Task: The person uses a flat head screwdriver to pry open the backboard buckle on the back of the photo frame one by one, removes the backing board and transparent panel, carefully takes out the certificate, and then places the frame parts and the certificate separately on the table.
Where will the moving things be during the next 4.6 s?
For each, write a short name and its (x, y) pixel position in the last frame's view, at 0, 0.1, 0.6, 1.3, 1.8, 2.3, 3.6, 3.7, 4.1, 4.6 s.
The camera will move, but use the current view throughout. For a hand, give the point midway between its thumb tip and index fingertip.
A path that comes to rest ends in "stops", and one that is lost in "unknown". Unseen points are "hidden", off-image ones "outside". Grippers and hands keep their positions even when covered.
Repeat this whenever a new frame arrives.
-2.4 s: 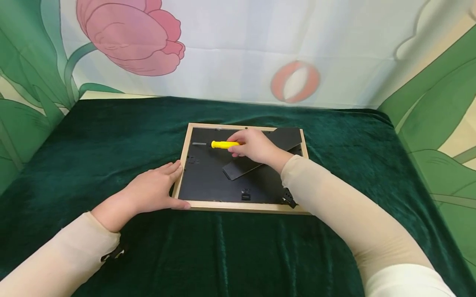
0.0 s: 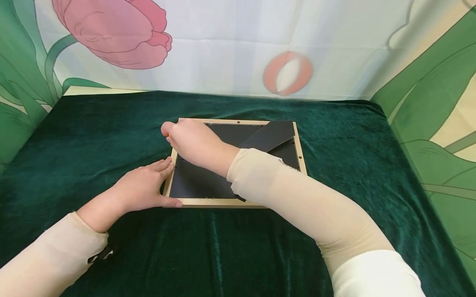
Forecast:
yellow-handled flat head screwdriver: (181, 139) (180, 140) (229, 132) (216, 125) hidden hidden (213, 139) (215, 146) (209, 144) (202, 143)
right hand: (176, 138) (183, 134) (231, 133) (222, 131) (213, 133) (206, 117) (214, 142) (214, 148) (243, 143) (294, 167)

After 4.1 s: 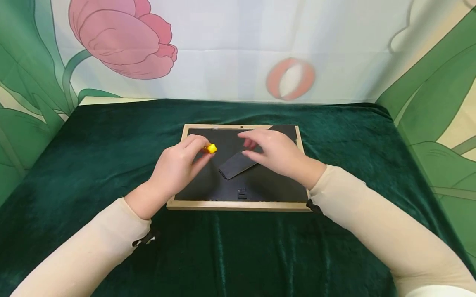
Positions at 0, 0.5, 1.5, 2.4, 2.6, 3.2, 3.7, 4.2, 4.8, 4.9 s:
yellow-handled flat head screwdriver: (210, 148) (206, 147) (202, 129) (216, 129) (228, 138) (218, 137) (164, 186) (177, 207) (176, 199) (171, 186)
wooden photo frame with black backing and stand: (241, 165) (241, 165) (241, 165) (241, 165) (241, 165) (241, 165) (241, 165) (241, 166) (255, 162) (256, 158)
left hand: (214, 152) (206, 155) (208, 132) (220, 131) (231, 139) (217, 133) (154, 170) (169, 186) (169, 177) (162, 165)
right hand: (244, 147) (296, 171) (296, 175) (297, 174) (296, 174) (300, 142) (292, 128) (292, 126) (311, 119) (319, 121)

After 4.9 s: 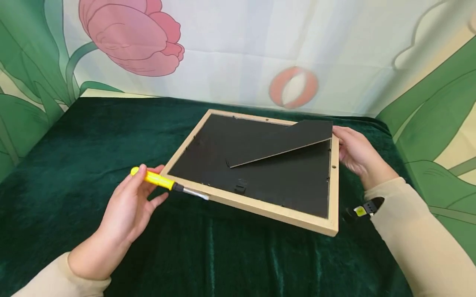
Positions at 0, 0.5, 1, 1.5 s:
yellow-handled flat head screwdriver: (169, 184) (186, 125) (202, 155) (201, 168)
wooden photo frame with black backing and stand: (257, 162) (261, 179) (250, 167) (239, 162)
left hand: (161, 162) (179, 113) (200, 137) (203, 150)
right hand: (321, 130) (316, 191) (291, 187) (276, 186)

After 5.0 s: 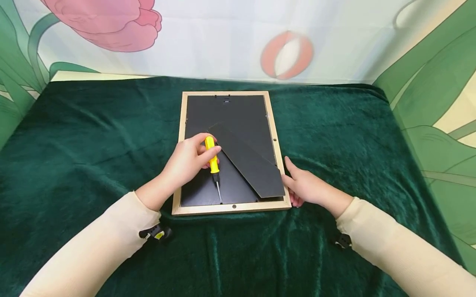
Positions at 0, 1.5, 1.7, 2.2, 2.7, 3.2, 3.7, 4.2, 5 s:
yellow-handled flat head screwdriver: (214, 167) (215, 160) (215, 160) (215, 159) (217, 159) (218, 159) (218, 164) (220, 175) (240, 160)
left hand: (221, 147) (220, 143) (221, 142) (220, 142) (222, 141) (224, 143) (225, 153) (228, 169) (239, 145)
right hand: (279, 165) (252, 198) (250, 193) (250, 191) (251, 191) (250, 191) (249, 192) (250, 191) (263, 184)

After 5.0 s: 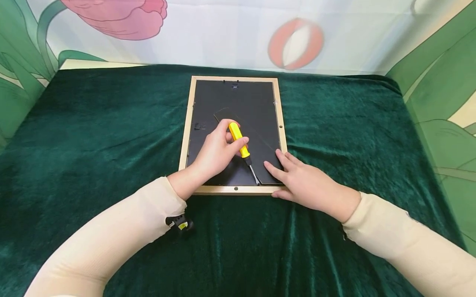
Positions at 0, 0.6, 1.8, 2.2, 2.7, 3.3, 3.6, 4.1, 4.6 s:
yellow-handled flat head screwdriver: (244, 152) (256, 155) (243, 136) (256, 139) (255, 143) (252, 142) (252, 142) (256, 140) (262, 142)
left hand: (243, 137) (259, 143) (251, 134) (256, 136) (256, 138) (251, 137) (250, 138) (255, 136) (261, 137)
right hand: (267, 177) (267, 178) (275, 185) (276, 190) (275, 190) (275, 191) (275, 192) (279, 185) (278, 187)

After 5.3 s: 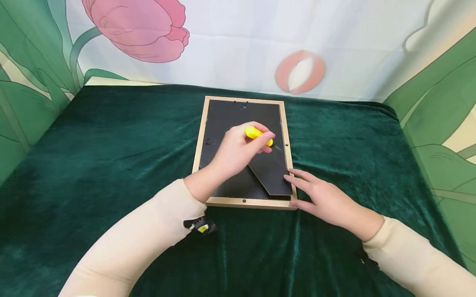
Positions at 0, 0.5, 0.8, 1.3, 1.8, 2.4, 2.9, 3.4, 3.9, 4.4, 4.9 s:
yellow-handled flat head screwdriver: (263, 139) (208, 155) (172, 154) (157, 157) (195, 158) (313, 152) (349, 196) stops
left hand: (270, 140) (206, 146) (169, 145) (153, 147) (197, 156) (232, 169) (199, 169) (197, 164) (196, 160) (197, 170) (199, 165)
right hand: (283, 187) (283, 177) (280, 174) (282, 165) (275, 172) (313, 157) (346, 191) (339, 183) (277, 172) stops

